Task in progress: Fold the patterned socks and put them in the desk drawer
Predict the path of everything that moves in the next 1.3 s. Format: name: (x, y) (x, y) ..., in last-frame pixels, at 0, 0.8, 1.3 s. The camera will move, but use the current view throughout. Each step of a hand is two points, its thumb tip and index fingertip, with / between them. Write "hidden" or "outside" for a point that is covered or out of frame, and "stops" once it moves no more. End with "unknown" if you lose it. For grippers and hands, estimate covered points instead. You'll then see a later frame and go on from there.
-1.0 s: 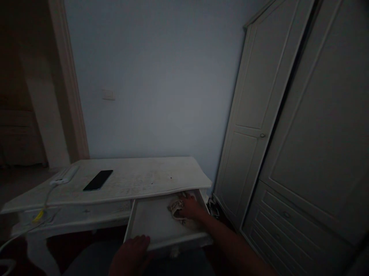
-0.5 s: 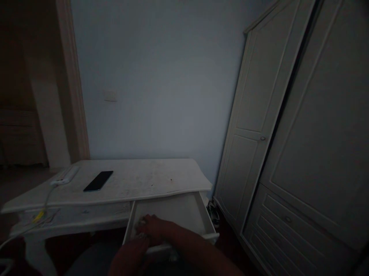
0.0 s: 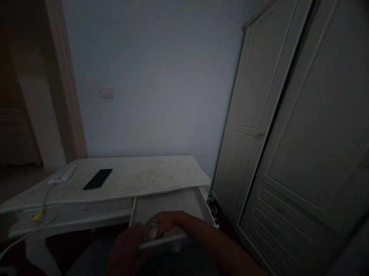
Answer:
beige patterned cloth: (151, 230) (156, 242) (138, 261)
left hand: (144, 249)/(145, 230) (134, 253)/(132, 223) (131, 256)/(130, 226)
right hand: (156, 242)/(152, 236) (166, 248)/(150, 235) (149, 259)/(134, 245)

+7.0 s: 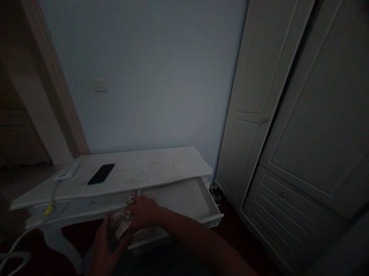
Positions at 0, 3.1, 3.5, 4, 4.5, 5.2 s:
beige patterned cloth: (122, 222) (183, 245) (211, 243) (189, 240) (179, 238) (172, 241)
left hand: (129, 230)/(109, 211) (162, 259)/(175, 244) (211, 244)/(212, 233) (173, 247)/(182, 236) (175, 243)/(184, 231) (151, 255)/(161, 230)
right hand: (125, 232)/(125, 211) (207, 229)/(209, 222) (209, 218)/(208, 214) (210, 211)/(208, 214) stops

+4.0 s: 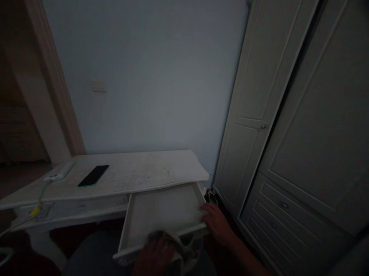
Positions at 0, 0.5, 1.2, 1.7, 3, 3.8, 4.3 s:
beige patterned cloth: (180, 249) (169, 246) (161, 249) (161, 247) (144, 255) (174, 258) (184, 256)
left hand: (162, 256)/(172, 244) (165, 251)/(175, 239) (138, 263)/(150, 237) (151, 241)/(156, 225) unknown
right hand: (204, 218)/(201, 221) (203, 217)/(201, 221) (202, 216)/(199, 221) (175, 245)/(175, 213) (153, 250)/(152, 236) (179, 245)/(179, 232) (186, 237)/(184, 232)

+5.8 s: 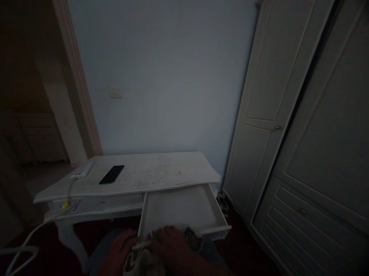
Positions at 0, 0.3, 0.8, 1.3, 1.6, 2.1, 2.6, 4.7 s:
beige patterned cloth: (151, 255) (162, 257) (175, 258) (202, 255) (203, 257) (186, 254) (163, 262) (205, 241)
left hand: (128, 253)/(139, 240) (131, 254)/(142, 238) (136, 252)/(139, 232) stops
right hand: (150, 254)/(152, 245) (157, 253)/(158, 241) (180, 253)/(182, 236) (205, 238)/(205, 232) (204, 240)/(202, 233) (186, 241)/(189, 232) (160, 254)/(159, 244) (211, 225)/(211, 222)

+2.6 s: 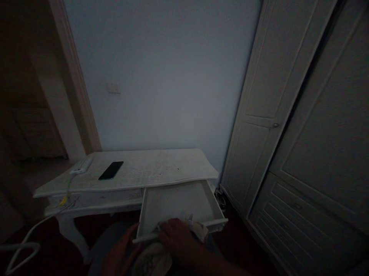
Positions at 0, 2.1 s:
beige patterned cloth: (161, 251) (202, 233)
right hand: (159, 245)/(158, 235) (209, 218)/(208, 215)

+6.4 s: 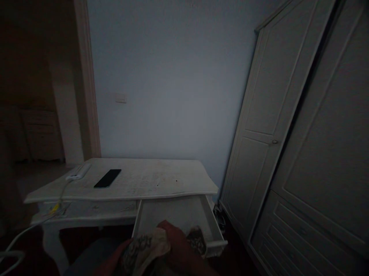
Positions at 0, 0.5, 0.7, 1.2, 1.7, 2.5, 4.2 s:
beige patterned cloth: (149, 249) (156, 233) (162, 209) (162, 207) (166, 206) (151, 248) (153, 231)
right hand: (154, 248)/(157, 236) (168, 205)/(157, 213) (178, 184)/(172, 193) (178, 187)/(174, 187) (196, 166)/(194, 174) (159, 269)/(153, 245) (151, 243)/(144, 229)

